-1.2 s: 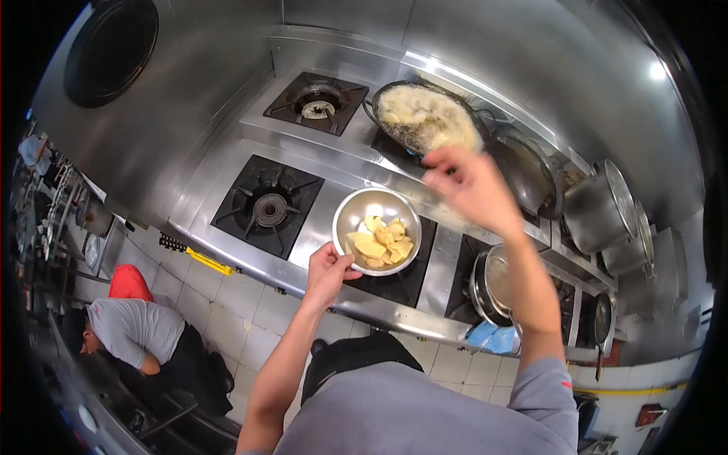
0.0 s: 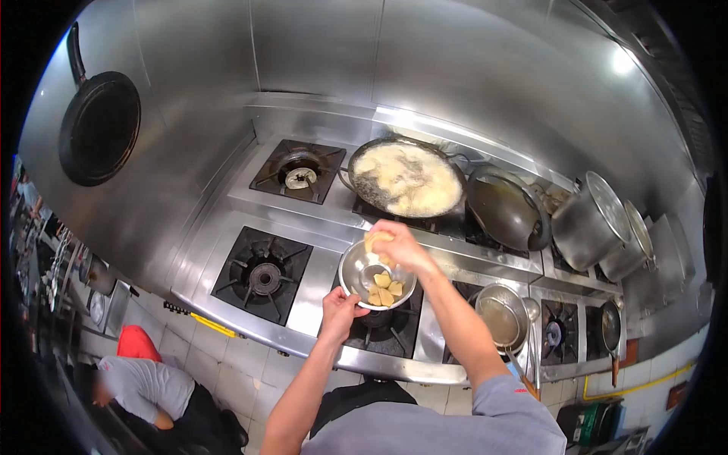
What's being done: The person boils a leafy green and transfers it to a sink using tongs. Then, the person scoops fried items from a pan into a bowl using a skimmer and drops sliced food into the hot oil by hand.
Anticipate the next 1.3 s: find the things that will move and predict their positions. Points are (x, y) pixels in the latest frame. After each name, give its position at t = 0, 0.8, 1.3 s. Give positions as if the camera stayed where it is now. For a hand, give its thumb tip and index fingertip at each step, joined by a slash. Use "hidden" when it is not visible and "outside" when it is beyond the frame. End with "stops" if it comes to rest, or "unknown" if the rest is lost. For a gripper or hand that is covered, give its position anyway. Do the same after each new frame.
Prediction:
small steel bowl: (377, 274) (349, 293) (345, 349)
handful of yellow food slices: (384, 290) (358, 311) (331, 377)
left hand: (358, 293)/(356, 294) (330, 317)/(330, 314) (319, 359)/(316, 361)
right hand: (373, 242)/(370, 235) (416, 145)/(417, 143) (329, 382)/(336, 370)

